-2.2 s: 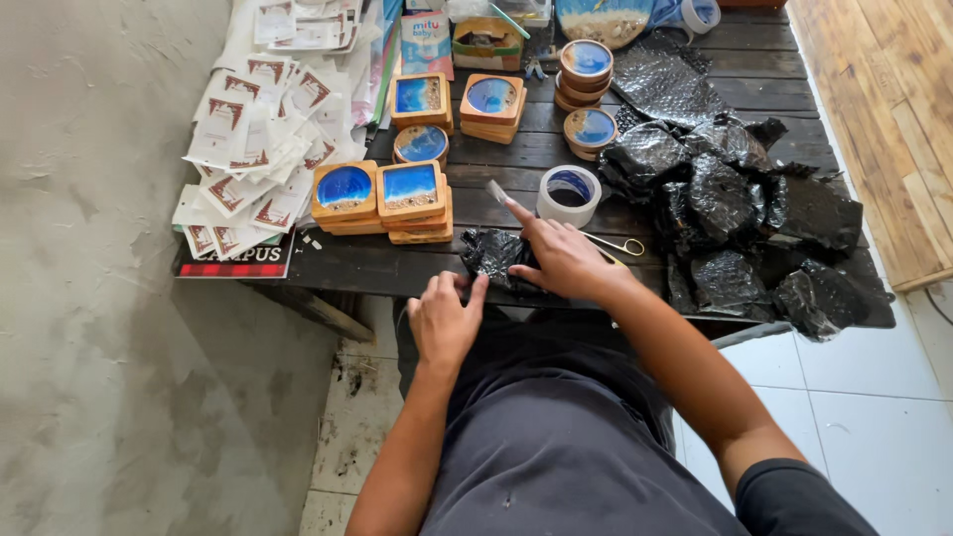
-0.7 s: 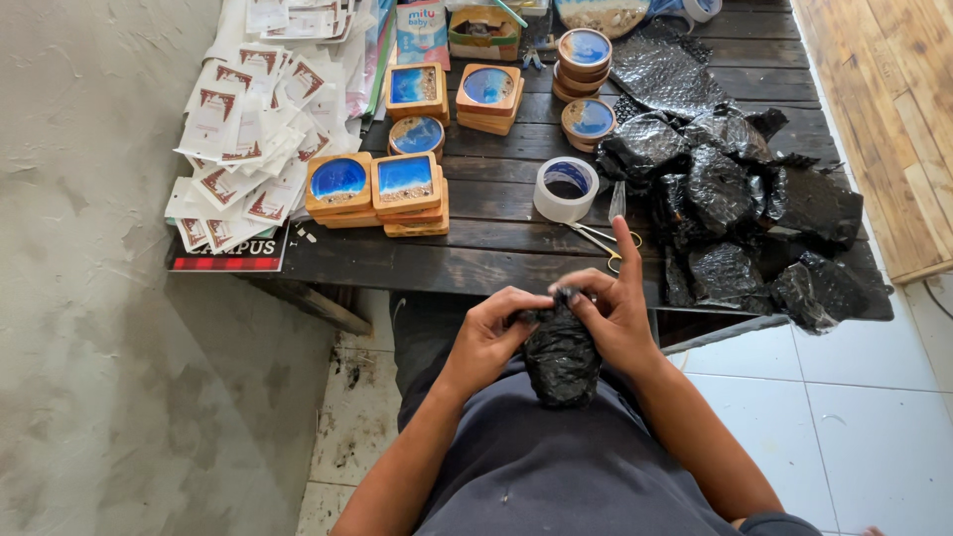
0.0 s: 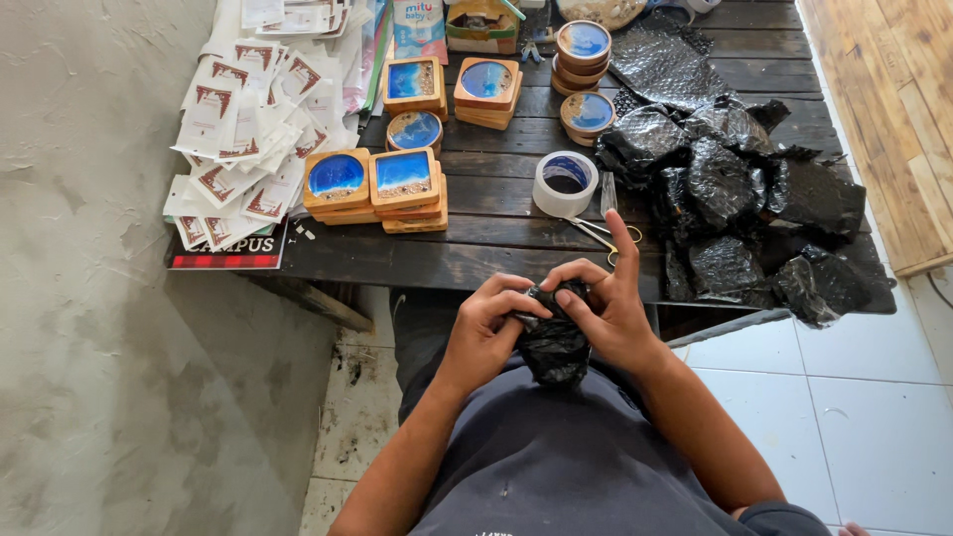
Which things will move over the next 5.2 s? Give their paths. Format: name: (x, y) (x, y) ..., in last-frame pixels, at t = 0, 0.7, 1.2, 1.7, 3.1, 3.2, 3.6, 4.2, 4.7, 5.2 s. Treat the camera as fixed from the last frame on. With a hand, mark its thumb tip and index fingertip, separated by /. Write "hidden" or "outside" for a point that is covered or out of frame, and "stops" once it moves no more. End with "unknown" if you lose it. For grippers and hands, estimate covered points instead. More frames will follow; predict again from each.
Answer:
black bubble-wrapped package: (554, 339) (548, 291) (530, 268) (529, 271) (529, 285) (530, 284) (532, 284) (531, 284) (523, 279) (554, 294)
strip of clear tape: (609, 194) (561, 239) (533, 288) hidden hidden hidden hidden hidden hidden hidden
left hand: (522, 312)/(545, 315) (526, 293)/(520, 284) (520, 291)/(503, 286) (527, 298)/(506, 288) (524, 289)/(520, 279) (524, 290)/(519, 283) (523, 292)/(518, 289) (526, 293)/(518, 282) (503, 287)/(488, 270) (528, 293)/(520, 266)
right hand: (561, 300)/(619, 215) (574, 260)/(585, 242) (540, 290)/(553, 286) (537, 282)/(558, 284) (541, 281)/(551, 283) (541, 282)/(551, 285) (540, 288)/(548, 290) (543, 287)/(552, 289) (573, 270)/(604, 217) (567, 279)/(568, 264)

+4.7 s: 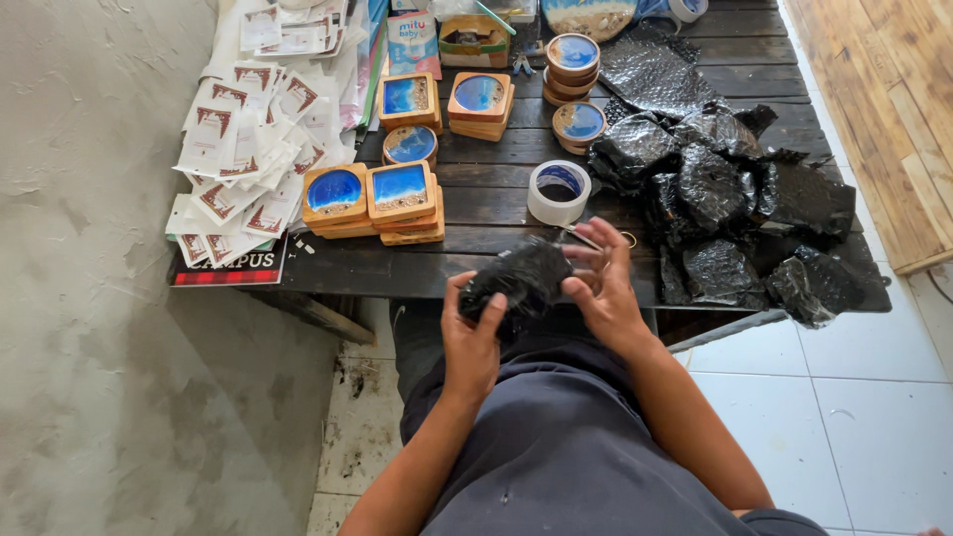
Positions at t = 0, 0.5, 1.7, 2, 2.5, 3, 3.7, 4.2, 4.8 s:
black bubble-wrapped package: (517, 286) (547, 300) (543, 372) (546, 372) (543, 359) (507, 271) (490, 252) stops
roll of clear tape: (558, 192) (558, 192) (558, 192) (558, 192) (558, 192) (558, 192) (528, 245) (536, 262) (531, 304)
left hand: (499, 294)/(483, 279) (523, 300)/(515, 273) (535, 352)/(539, 337) (523, 366)/(536, 347) (543, 341)/(546, 320) (488, 257)/(495, 240) (520, 250)/(508, 215) (514, 253)/(510, 250) (495, 258)/(501, 271)
right hand: (567, 276)/(596, 223) (561, 285)/(562, 270) (561, 354)/(546, 342) (575, 342)/(550, 347) (560, 355)/(567, 321) (571, 243)/(564, 222) (551, 285)/(552, 265) (554, 299)/(545, 286) (556, 332)/(554, 321)

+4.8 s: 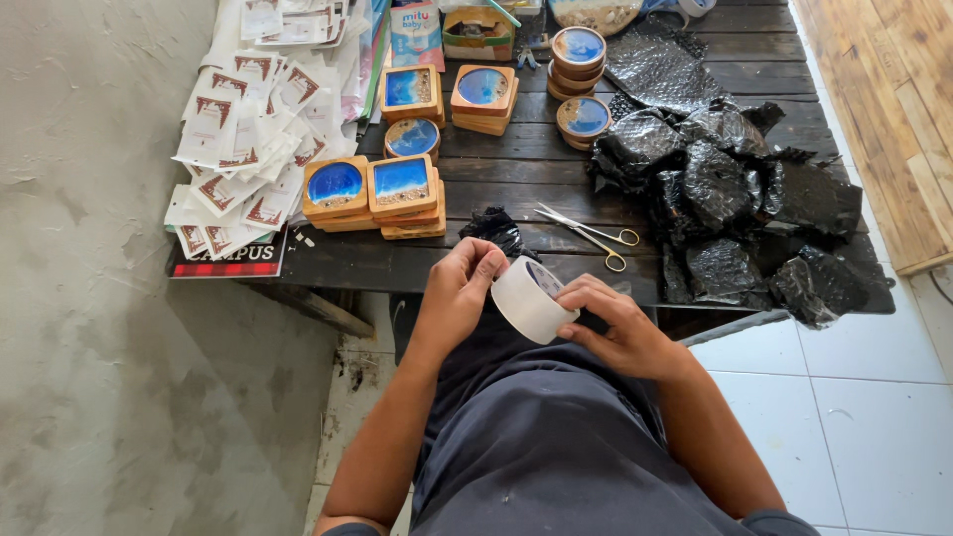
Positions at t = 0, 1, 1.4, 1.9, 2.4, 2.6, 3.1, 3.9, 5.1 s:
roll of clear tape: (533, 299) (533, 320) (527, 352) (536, 367) (538, 374) stops
gold-handled scissors: (588, 232) (588, 232) (588, 232) (588, 232) (581, 230) (579, 232) (582, 234) (637, 237) (592, 329)
left hand: (498, 252)/(503, 266) (505, 291)/(503, 291) (502, 308)/(500, 309) (520, 327)/(521, 326) (526, 335)/(530, 329) (523, 337)/(527, 334) stops
right hand: (559, 328)/(556, 317) (553, 354)/(552, 343) (550, 389)/(553, 381) (594, 328)/(576, 330) (617, 243)/(620, 227) (605, 258)/(616, 236) (615, 259)/(618, 244) (675, 292)/(674, 237) (656, 356)/(643, 309)

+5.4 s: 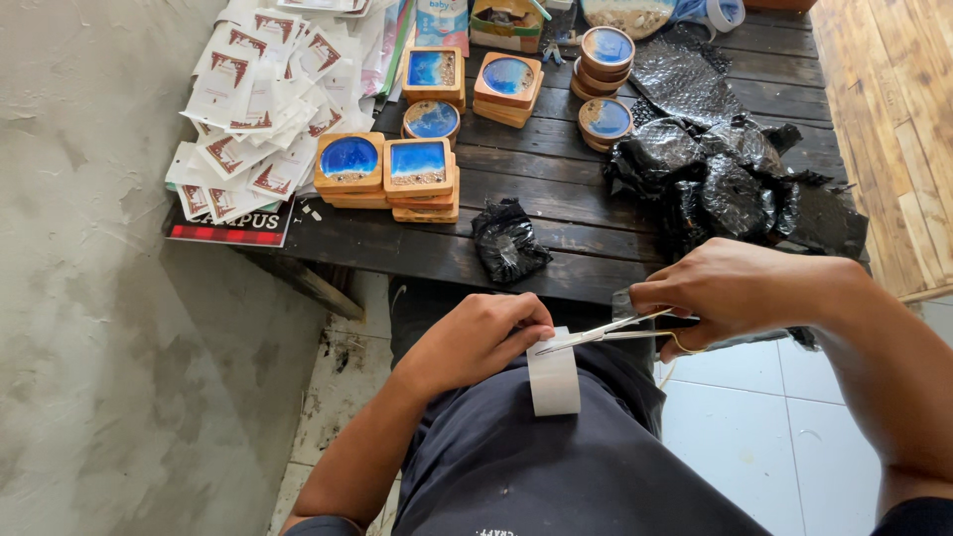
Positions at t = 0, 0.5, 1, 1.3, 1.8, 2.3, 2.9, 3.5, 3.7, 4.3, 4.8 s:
gold-handled scissors: (610, 331) (610, 331) (613, 331) (613, 333) (605, 333) (605, 333) (612, 336) (601, 229) stops
left hand: (548, 332)/(545, 330) (550, 334)/(547, 333) (553, 335)/(550, 334) (550, 332)/(549, 332) (551, 333)/(550, 333) (551, 335)/(550, 334) (537, 314)/(539, 316) (551, 346)/(564, 346) (545, 346)/(559, 336) (551, 325)/(565, 326) (557, 328)/(563, 328)
right hand: (666, 362)/(662, 318) (663, 362)/(668, 325) (668, 366)/(662, 322) (666, 371)/(658, 322) (651, 359)/(659, 324) (647, 353)/(659, 325) (668, 371)/(662, 322) (626, 262)/(635, 240) (615, 262)/(633, 246) (575, 324)/(567, 289) (573, 335)/(572, 328)

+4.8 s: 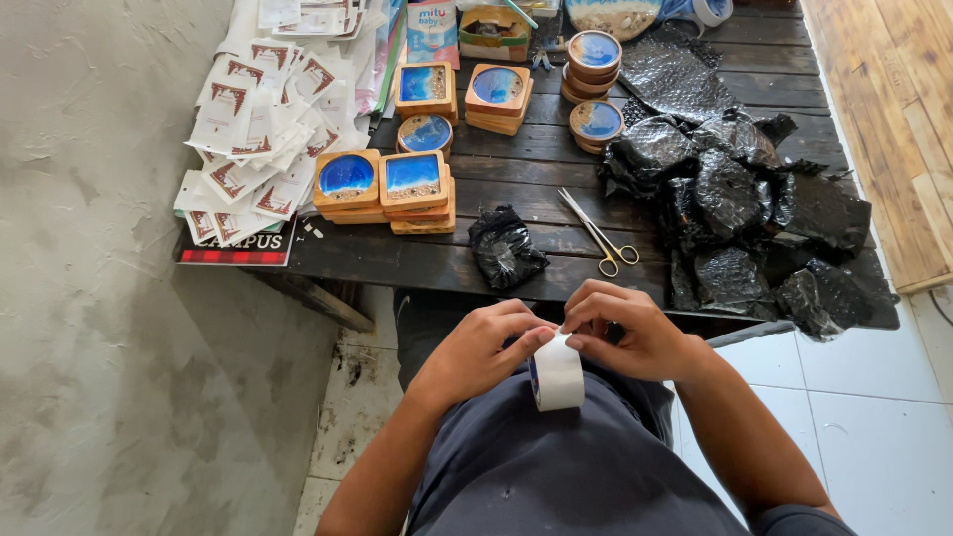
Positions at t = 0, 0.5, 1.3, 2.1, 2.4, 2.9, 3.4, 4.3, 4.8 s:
black bubble-wrapped package: (506, 249) (506, 249) (506, 249) (506, 249) (510, 251) (541, 306) (557, 355) (558, 367) (552, 370)
roll of clear tape: (557, 371) (550, 370) (532, 160) (516, 169) stops
strip of clear tape: hidden (577, 315) (607, 321) (591, 335) (590, 333) (623, 300) (622, 312) (607, 331) (601, 341)
left hand: (550, 331)/(558, 332) (555, 394)/(562, 327) (547, 186)/(519, 138) (500, 234)/(468, 213) (493, 243)/(476, 238) (527, 295)/(514, 257) (561, 339)/(561, 308) (559, 369)/(573, 316) (537, 354)/(561, 337)
right hand: (566, 338)/(565, 331) (596, 308)/(593, 299) (632, 314)/(625, 308) (612, 329)/(603, 322) (613, 325)/(603, 319) (650, 300)/(652, 292) (649, 310)/(649, 279) (639, 327)/(640, 270) (629, 335)/(630, 277)

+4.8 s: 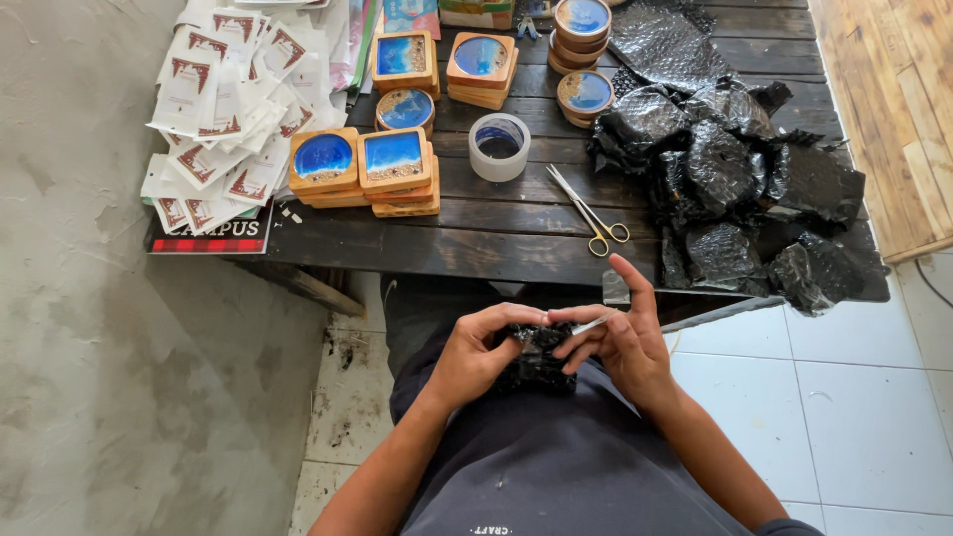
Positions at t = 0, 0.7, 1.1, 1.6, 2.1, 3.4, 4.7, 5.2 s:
black bubble-wrapped package: (539, 357) (534, 347) (531, 342) (531, 354) (536, 355) (547, 353) (547, 380) (540, 373)
strip of clear tape: (590, 325) (596, 330) (613, 327) (606, 333) (619, 321) (675, 366) (639, 428) (650, 439)
left hand: (523, 340)/(548, 322) (522, 329)/(517, 327) (522, 311)/(516, 298) (520, 316)/(519, 295) (542, 381)/(532, 298) (530, 364)/(526, 324) (542, 352)/(540, 358) (541, 352)/(548, 326)
right hand: (618, 319)/(619, 257) (627, 324)/(626, 263) (646, 322)/(630, 255) (637, 327)/(618, 250) (640, 315)/(616, 257) (711, 360)/(687, 265) (669, 413)/(616, 298) (680, 429)/(622, 300)

